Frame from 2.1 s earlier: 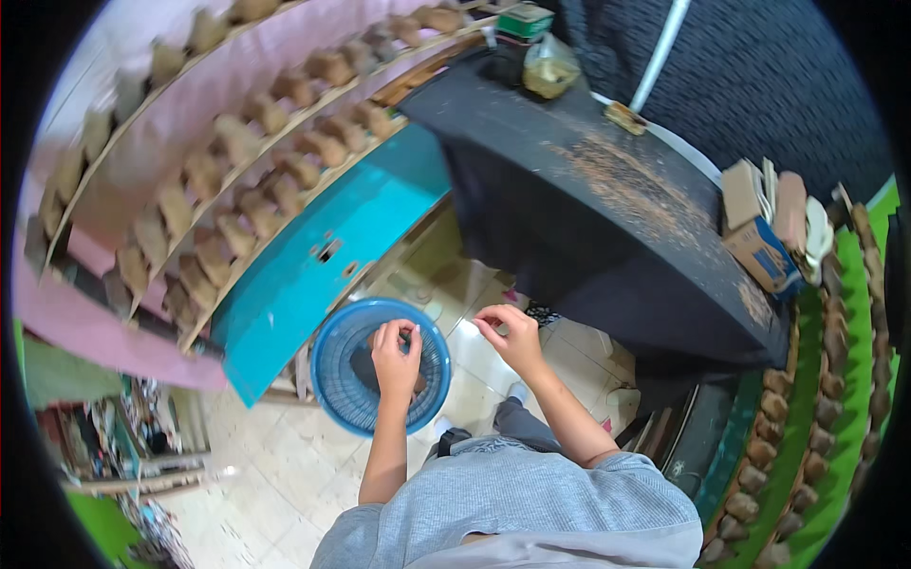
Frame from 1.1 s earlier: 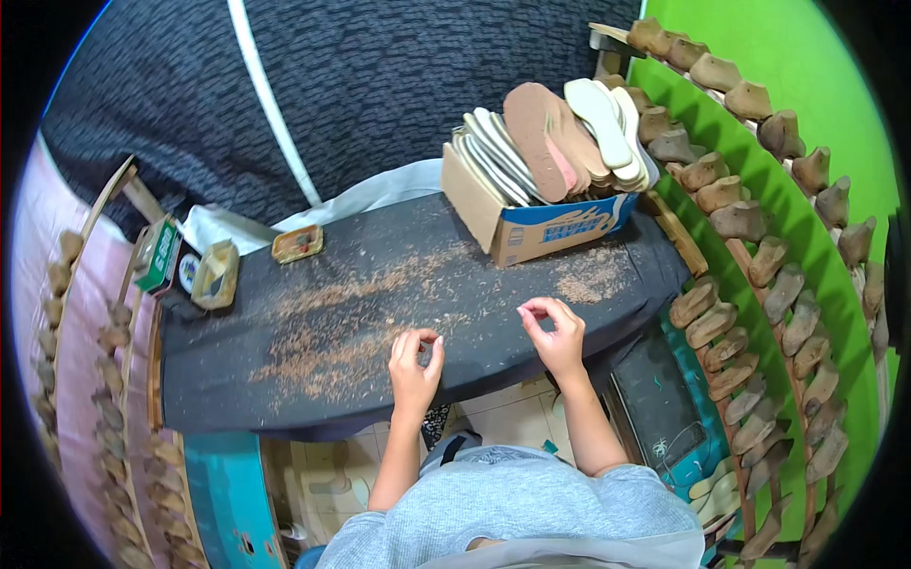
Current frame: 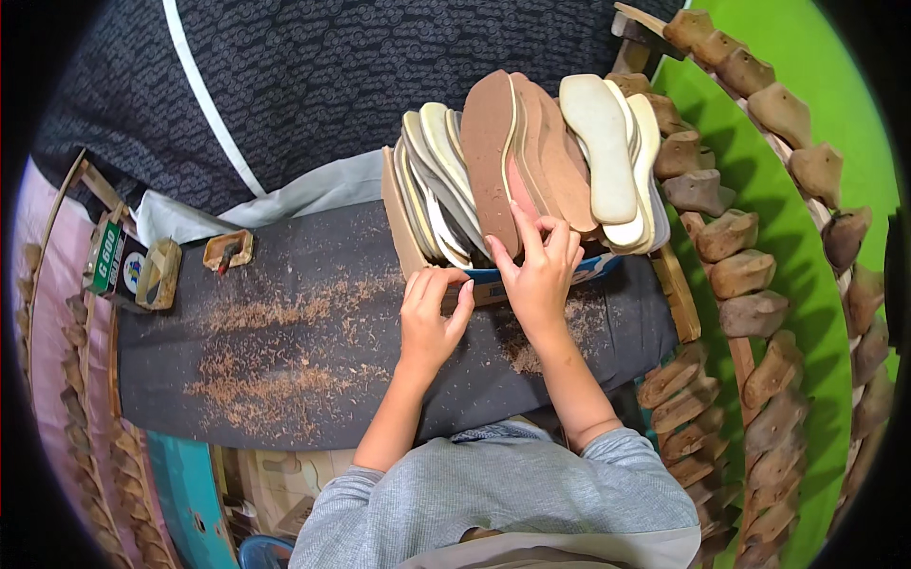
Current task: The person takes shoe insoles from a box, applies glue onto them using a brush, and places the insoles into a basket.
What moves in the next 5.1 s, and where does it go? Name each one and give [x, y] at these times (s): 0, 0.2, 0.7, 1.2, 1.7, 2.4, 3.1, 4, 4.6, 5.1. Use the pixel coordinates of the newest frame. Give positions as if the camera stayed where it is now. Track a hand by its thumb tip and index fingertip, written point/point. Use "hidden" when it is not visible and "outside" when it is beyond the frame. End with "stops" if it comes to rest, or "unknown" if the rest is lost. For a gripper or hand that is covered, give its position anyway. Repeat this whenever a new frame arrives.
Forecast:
brown shoe insole: [488, 161] [476, 157] [405, 194] [229, 296] [169, 304] [165, 299] [170, 299] [170, 301] [169, 302] [172, 316]
left hand: [466, 285]/[460, 280] [460, 293]/[455, 288] [405, 317]/[391, 304] [260, 322]/[255, 303] [177, 325]/[188, 313] [174, 322]/[184, 310] [183, 319]/[188, 311] [190, 322]/[191, 313] [173, 319]/[187, 311] [164, 328]/[184, 313]
right hand: [496, 242]/[518, 207] [489, 240]/[503, 209] [472, 269]/[482, 238] [295, 343]/[296, 320] [217, 352]/[220, 332] [208, 344]/[213, 326] [212, 345]/[216, 327] [213, 348]/[217, 330] [214, 348]/[217, 329] [227, 297]/[234, 294]

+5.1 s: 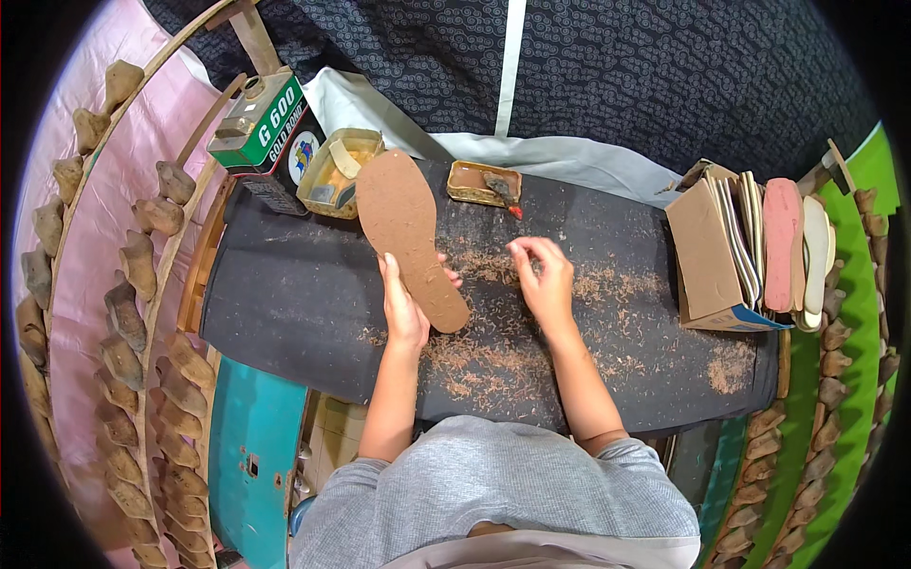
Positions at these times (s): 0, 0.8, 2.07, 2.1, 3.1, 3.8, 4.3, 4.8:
brown shoe insole: [408, 242] [406, 248] [432, 246] [432, 246] [429, 238] [407, 232] [391, 221] [377, 222]
red-handled glue brush: [505, 195] [513, 191] [466, 294] [469, 294] [462, 296] [464, 322] [464, 327] [470, 345]
left hand: [385, 254]/[416, 241] [368, 263]/[424, 257] [392, 261]/[424, 236] [391, 261]/[425, 237] [368, 257]/[410, 222] [367, 251]/[414, 227] [358, 242]/[412, 219] [340, 240]/[399, 218]
right hand: [514, 247]/[517, 245] [515, 198]/[512, 179] [468, 299]/[455, 274] [469, 304]/[454, 280] [470, 309]/[459, 285] [471, 340]/[458, 318] [471, 343]/[460, 324] [480, 360]/[464, 341]

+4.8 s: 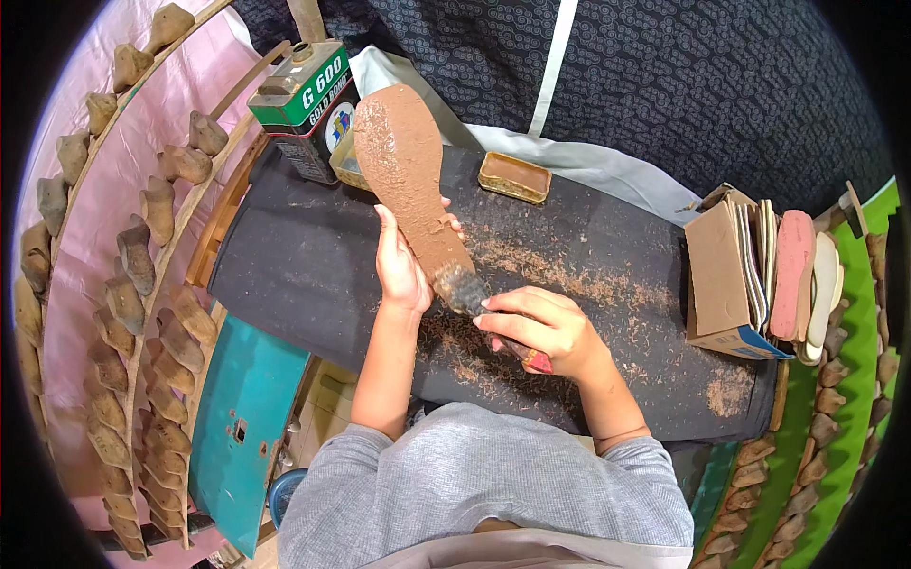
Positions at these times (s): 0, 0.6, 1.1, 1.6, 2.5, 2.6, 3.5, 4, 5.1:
brown shoe insole: [411, 193] [403, 198] [410, 204] [435, 223] [462, 226] [462, 226] [459, 225] [444, 226] [446, 217]
red-handled glue brush: [492, 320] [510, 317] [534, 265] [539, 187] [540, 187] [547, 184] [539, 213] [534, 233] [504, 245]
left hand: [373, 206]/[433, 193] [368, 209]/[418, 190] [373, 218]/[421, 202] [399, 235]/[448, 227] [421, 244]/[463, 232] [419, 244]/[465, 233] [419, 246]/[450, 224] [401, 241]/[458, 238] [400, 234]/[448, 216]
right hand: [498, 340]/[486, 317] [510, 342]/[498, 318] [543, 279]/[531, 258] [539, 190]/[537, 177] [536, 212]/[526, 178] [546, 208]/[537, 172] [530, 230]/[531, 203] [531, 241]/[529, 214] [502, 268]/[498, 241]

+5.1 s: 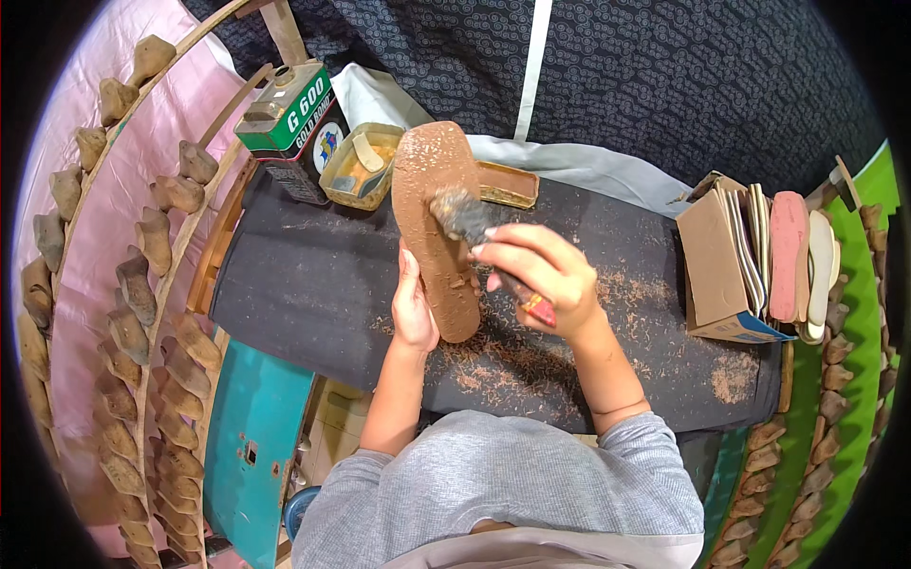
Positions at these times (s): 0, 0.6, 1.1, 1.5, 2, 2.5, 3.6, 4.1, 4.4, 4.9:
brown shoe insole: [436, 230] [423, 222] [427, 212] [414, 211] [413, 207] [415, 211] [410, 220] [390, 212] [405, 209] [393, 195]
red-handled glue brush: [492, 256] [489, 295] [507, 271] [499, 304] [506, 301] [509, 279] [540, 195] [521, 189] [525, 186] [474, 281]
left hand: [392, 251]/[438, 229] [378, 246]/[418, 223] [396, 234]/[427, 209] [378, 232]/[421, 209] [376, 227]/[423, 206] [374, 230]/[421, 208] [375, 237]/[415, 218] [367, 242]/[399, 219] [371, 235]/[418, 220] [359, 221]/[408, 203]
right hand: [492, 278]/[485, 253] [487, 307]/[477, 287] [503, 292]/[494, 271] [497, 325]/[488, 304] [502, 325]/[495, 304] [505, 301]/[499, 280] [540, 205]/[540, 187] [522, 192]/[518, 180] [528, 192]/[525, 175] [472, 302]/[466, 279]

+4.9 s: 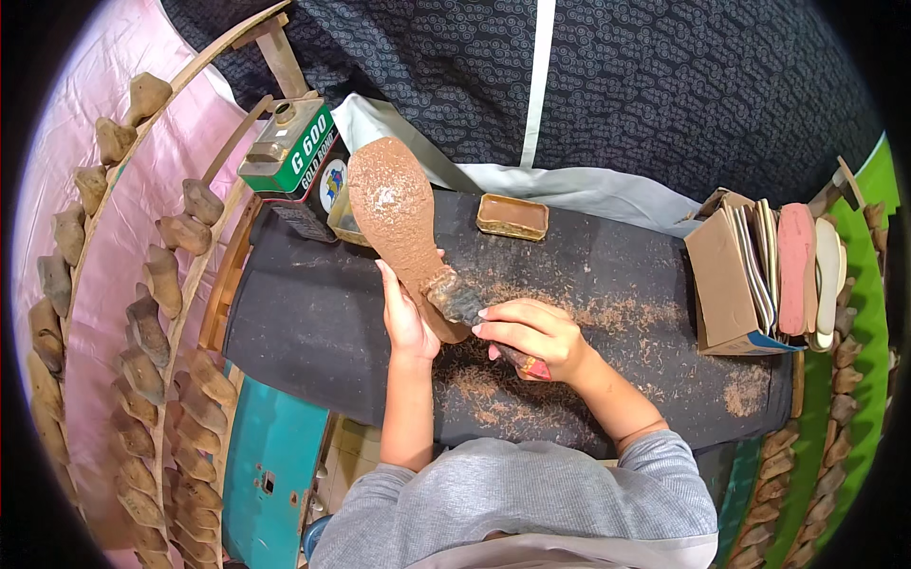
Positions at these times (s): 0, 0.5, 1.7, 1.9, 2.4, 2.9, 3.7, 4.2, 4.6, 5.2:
brown shoe insole: [404, 239] [395, 245] [388, 246] [392, 238] [444, 248] [439, 254] [442, 267] [456, 265] [479, 268] [492, 288]
red-handled glue brush: [490, 329] [500, 361] [521, 371] [512, 374] [522, 300] [522, 316] [523, 221] [540, 233] [543, 241] [543, 241]
left hand: [371, 266]/[419, 246] [362, 268]/[413, 247] [354, 269]/[408, 245] [359, 265]/[413, 242] [400, 274]/[452, 255] [405, 275]/[451, 255] [408, 284]/[459, 282] [421, 282]/[470, 282] [450, 283]/[485, 278] [478, 337]/[441, 292]
right hand: [489, 348]/[483, 328] [503, 379]/[494, 362] [520, 387]/[516, 372] [517, 387]/[513, 374] [520, 320]/[521, 299] [516, 342]/[515, 319] [531, 229]/[522, 213] [536, 251]/[540, 223] [534, 274]/[538, 250] [513, 282]/[515, 250]

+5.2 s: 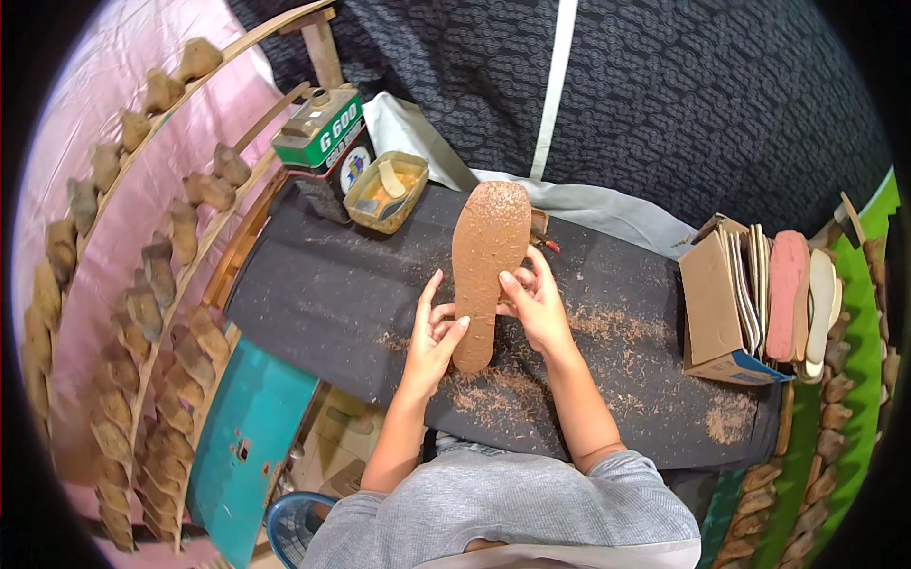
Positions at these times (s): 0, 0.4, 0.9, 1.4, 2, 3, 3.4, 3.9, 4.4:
brown shoe insole: [484, 273] [499, 323] [474, 462] outside outside [308, 548] [313, 525] stops
left hand: [466, 318]/[437, 274] [485, 371]/[455, 328] [478, 474]/[436, 449] [440, 556]/[395, 547] outside [329, 556]/[307, 540] [323, 533]/[311, 518] [328, 537]/[313, 525] outside
right hand: [504, 271]/[512, 244] [512, 309]/[531, 254] [480, 426]/[479, 361] [412, 536]/[389, 486] outside/[296, 567] [333, 530]/[307, 510] [340, 512]/[320, 493] [341, 514]/[322, 499] outside/[317, 568]

